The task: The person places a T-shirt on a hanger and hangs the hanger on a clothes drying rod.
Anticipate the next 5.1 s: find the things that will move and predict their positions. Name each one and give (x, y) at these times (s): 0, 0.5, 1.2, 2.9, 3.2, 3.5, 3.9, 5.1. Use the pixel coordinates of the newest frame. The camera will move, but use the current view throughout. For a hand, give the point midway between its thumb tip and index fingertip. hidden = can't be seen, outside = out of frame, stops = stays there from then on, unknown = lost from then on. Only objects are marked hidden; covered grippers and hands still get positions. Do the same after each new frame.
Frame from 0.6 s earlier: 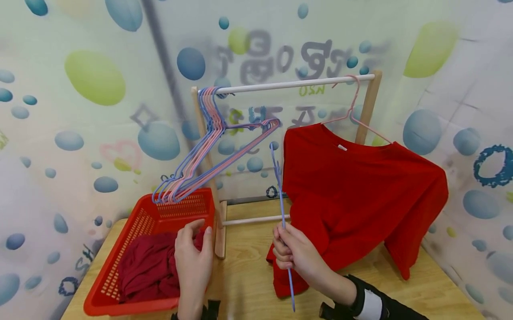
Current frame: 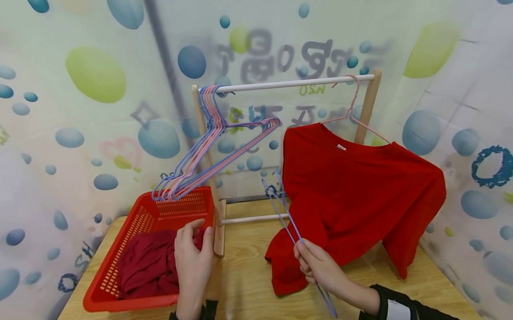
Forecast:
blue plastic hanger: (288, 212) (290, 209) (304, 205) (304, 226) (303, 226) (304, 225) (305, 224) (328, 209)
maroon printed T-shirt: (149, 263) (149, 263) (149, 263) (149, 263) (160, 262) (171, 260) (168, 259) (220, 232)
left hand: (213, 225) (207, 228) (168, 241) (164, 261) unknown
right hand: (304, 251) (316, 252) (330, 243) (344, 262) (341, 262) (341, 261) (341, 259) (358, 252)

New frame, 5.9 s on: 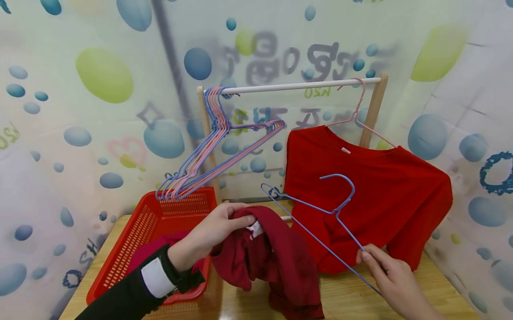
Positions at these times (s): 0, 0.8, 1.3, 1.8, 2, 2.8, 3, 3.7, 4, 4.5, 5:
blue plastic hanger: (336, 212) (336, 211) (340, 211) (348, 214) (350, 221) (378, 228) (377, 228) (373, 231) (373, 233) (358, 238) (349, 240)
maroon printed T-shirt: (269, 258) (269, 271) (268, 270) (267, 269) (265, 266) (258, 265) (258, 265) (257, 266) (256, 267) (257, 272) (263, 276)
left hand: (264, 217) (252, 237) (244, 229) (238, 226) (237, 219) (237, 206) (237, 207) (238, 210) (240, 214) (251, 226) (261, 237)
right hand: (366, 257) (365, 257) (371, 256) (377, 261) (382, 266) (407, 271) (407, 271) (406, 272) (406, 272) (395, 275) (389, 274)

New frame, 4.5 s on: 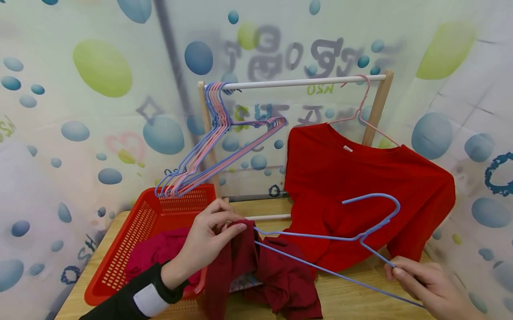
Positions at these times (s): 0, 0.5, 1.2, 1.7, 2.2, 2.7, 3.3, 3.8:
blue plastic hanger: (361, 238) (351, 240) (342, 236) (330, 239) (322, 238) (316, 235) (309, 235) (300, 236)
maroon printed T-shirt: (258, 272) (264, 276) (266, 280) (265, 281) (265, 280) (266, 277) stops
left hand: (252, 225) (263, 237) (271, 244) (279, 246) (282, 245) (286, 242) (291, 242) (294, 242)
right hand: (398, 276) (391, 275) (384, 266) (373, 266) (366, 265) (360, 261) (354, 262) (345, 262)

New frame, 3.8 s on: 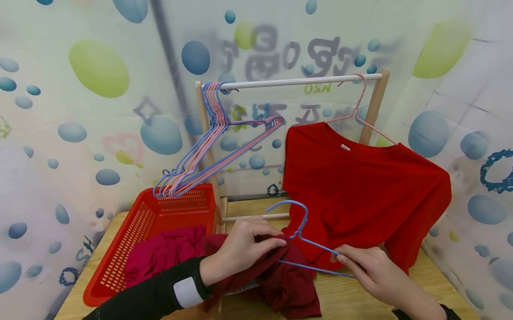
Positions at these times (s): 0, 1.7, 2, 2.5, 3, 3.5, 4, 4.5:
blue plastic hanger: (298, 235) (271, 207) (261, 197) (250, 190) (242, 188) (235, 188) (235, 194) (239, 203)
maroon printed T-shirt: (266, 276) (252, 261) (258, 259) (261, 255) (264, 254) (274, 252) (281, 253) (288, 254)
left hand: (292, 241) (269, 214) (263, 206) (252, 200) (245, 200) (238, 200) (237, 204) (241, 213)
right hand: (342, 260) (280, 256) (297, 248) (307, 252) (328, 246) (354, 221) (366, 216) (374, 215)

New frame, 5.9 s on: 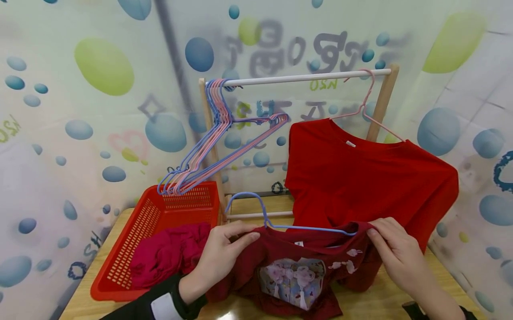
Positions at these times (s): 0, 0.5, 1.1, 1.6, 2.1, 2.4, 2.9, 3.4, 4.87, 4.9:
blue plastic hanger: (268, 224) (273, 225) (279, 228) (283, 227) (285, 227) (286, 227) (290, 226) (307, 226) (348, 213) (349, 211)
left hand: (267, 232) (271, 232) (277, 233) (280, 234) (281, 234) (284, 234) (288, 234) (295, 235) (242, 225) (243, 225)
right hand: (371, 231) (357, 237) (346, 242) (335, 240) (323, 238) (319, 237) (314, 234) (327, 235) (365, 224) (365, 224)

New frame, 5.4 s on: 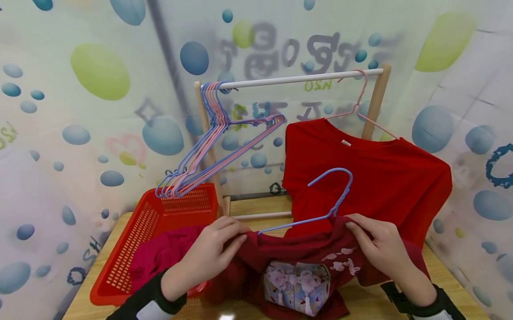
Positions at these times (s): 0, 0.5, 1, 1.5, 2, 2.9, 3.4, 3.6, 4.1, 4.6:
blue plastic hanger: (333, 212) (315, 216) (301, 209) (287, 200) (283, 198) (298, 207) (293, 213) (291, 217) (282, 212) (287, 214)
maroon printed T-shirt: (298, 267) (295, 268) (291, 267) (289, 264) (288, 263) (288, 267) stops
left hand: (255, 237) (253, 242) (241, 237) (232, 234) (228, 234) (244, 234) (256, 235) (254, 238) (246, 233) (249, 236)
right hand: (348, 224) (340, 227) (358, 226) (382, 229) (397, 233) (353, 229) (350, 232) (350, 236) (377, 235) (365, 235)

